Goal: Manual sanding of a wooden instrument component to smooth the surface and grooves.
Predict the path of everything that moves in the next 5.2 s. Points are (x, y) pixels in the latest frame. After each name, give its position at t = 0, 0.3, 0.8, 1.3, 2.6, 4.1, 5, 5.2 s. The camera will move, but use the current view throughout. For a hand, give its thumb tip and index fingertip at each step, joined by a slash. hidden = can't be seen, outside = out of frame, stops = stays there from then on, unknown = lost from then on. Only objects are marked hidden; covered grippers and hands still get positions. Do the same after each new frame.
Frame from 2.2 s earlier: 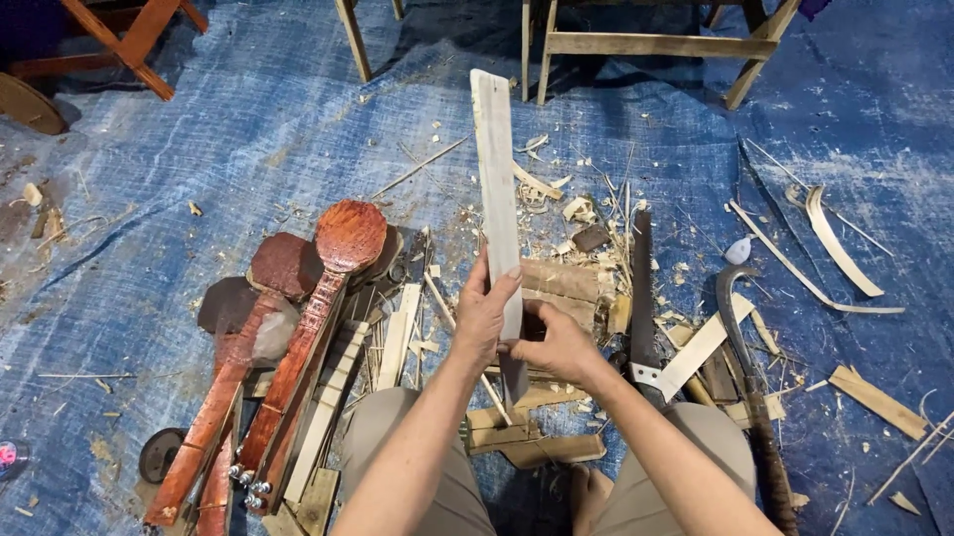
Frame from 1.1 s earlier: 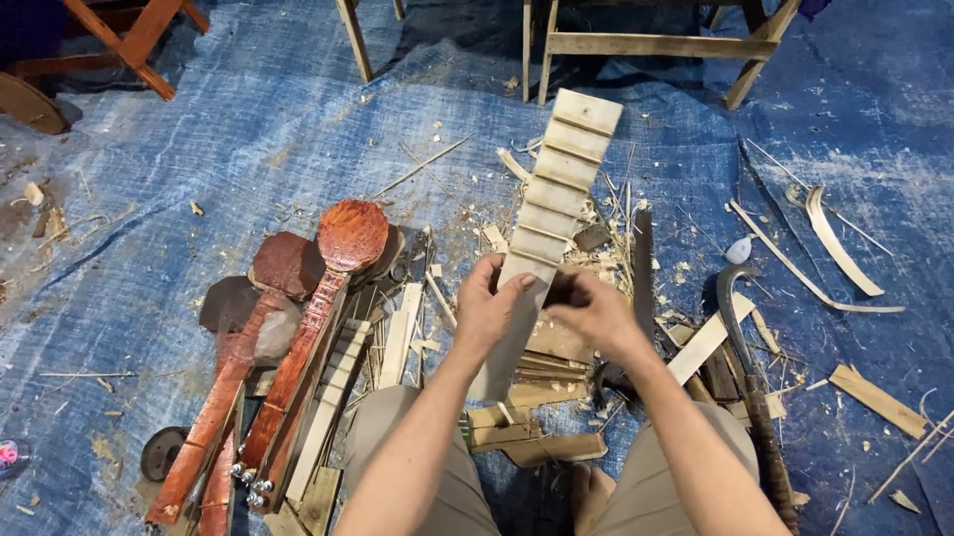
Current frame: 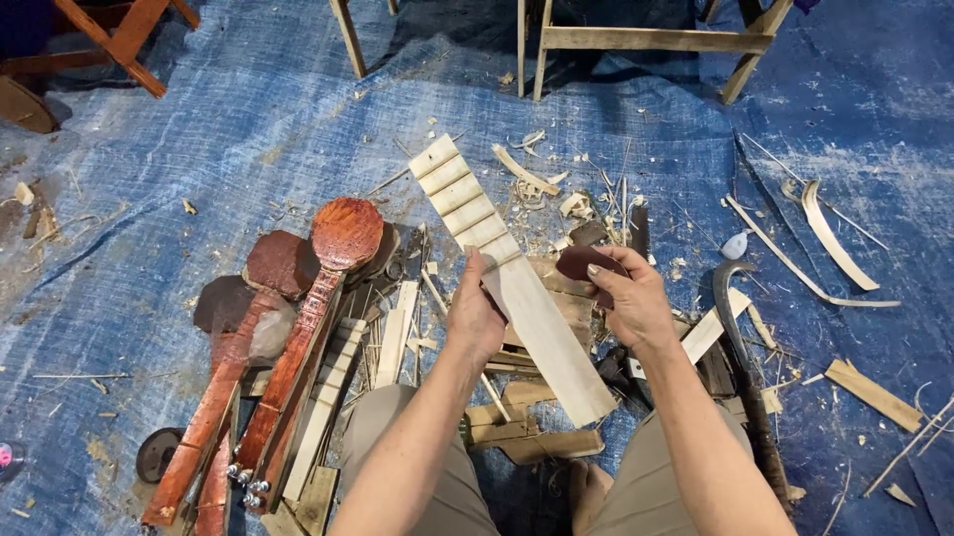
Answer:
pale wooden fretboard neck: (511, 278) (511, 271) (517, 291) (543, 279) stops
small piece of sandpaper: (586, 264) (583, 268) (584, 274) (550, 279) (553, 255) (558, 257) (577, 253) (569, 257)
left hand: (470, 248)/(494, 250) (484, 260)/(473, 266) (496, 268)/(484, 264) (532, 286)/(529, 290) (512, 261)/(534, 269) (515, 260)/(528, 270) (505, 267)/(520, 278) (521, 257)/(527, 279)
right hand: (584, 271)/(596, 251) (582, 274)/(593, 257) (580, 284)/(583, 263) (572, 272)/(555, 255) (553, 269)/(541, 270) (553, 272)/(544, 276) (577, 276)/(563, 267) (568, 275)/(556, 266)

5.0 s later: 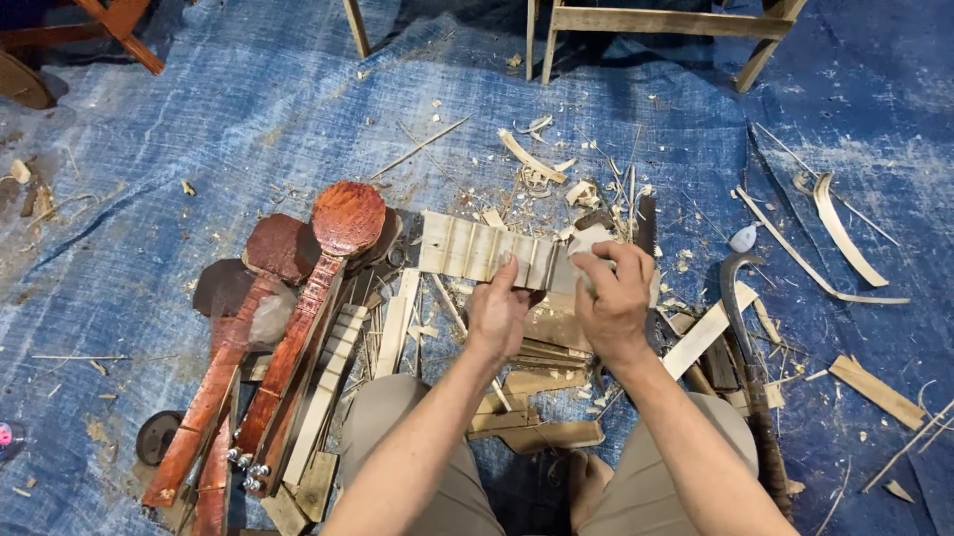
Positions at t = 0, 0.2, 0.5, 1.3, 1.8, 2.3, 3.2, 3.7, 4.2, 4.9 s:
pale wooden fretboard neck: (543, 265) (546, 270) (540, 267) (551, 280) (564, 283) (564, 291) (565, 293) (564, 290) (567, 279) (565, 283)
small piece of sandpaper: (587, 247) (579, 251) (558, 280) (572, 254) (567, 258) (569, 264) (572, 263) (569, 264) (561, 264) (559, 271)
left hand: (513, 260)/(526, 271) (531, 250)/(534, 272) (517, 256)/(526, 276) (523, 259)/(547, 265) (529, 269)/(558, 279) (535, 276)/(558, 279) (540, 268)/(562, 277) (534, 270)/(558, 279) (524, 263)/(538, 280) (524, 269)/(542, 275)
right hand: (586, 271)/(573, 261) (577, 270)/(565, 260) (559, 282)/(545, 282) (571, 274)/(555, 276) (566, 277)/(550, 274) (567, 281)/(553, 279) (570, 282)/(558, 277) (564, 289)/(550, 287) (574, 288)/(556, 283) (560, 292)/(545, 291)

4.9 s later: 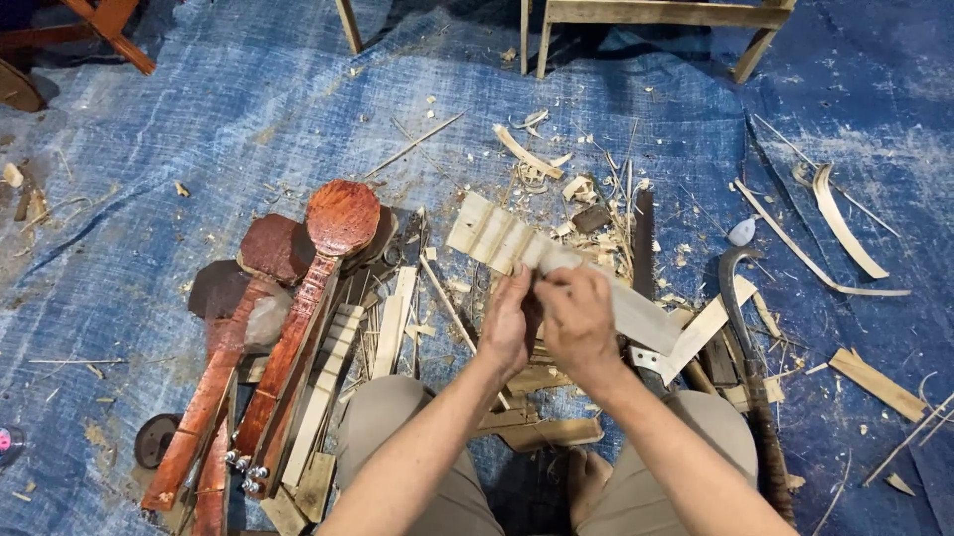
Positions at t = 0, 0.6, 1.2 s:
small piece of sandpaper: (555, 265) (578, 249) (589, 243)
left hand: (519, 264)/(538, 269) (521, 268)/(535, 286) (536, 282)/(552, 272)
right hand: (556, 286)/(541, 286) (575, 271)/(557, 268) (583, 270)/(573, 255)

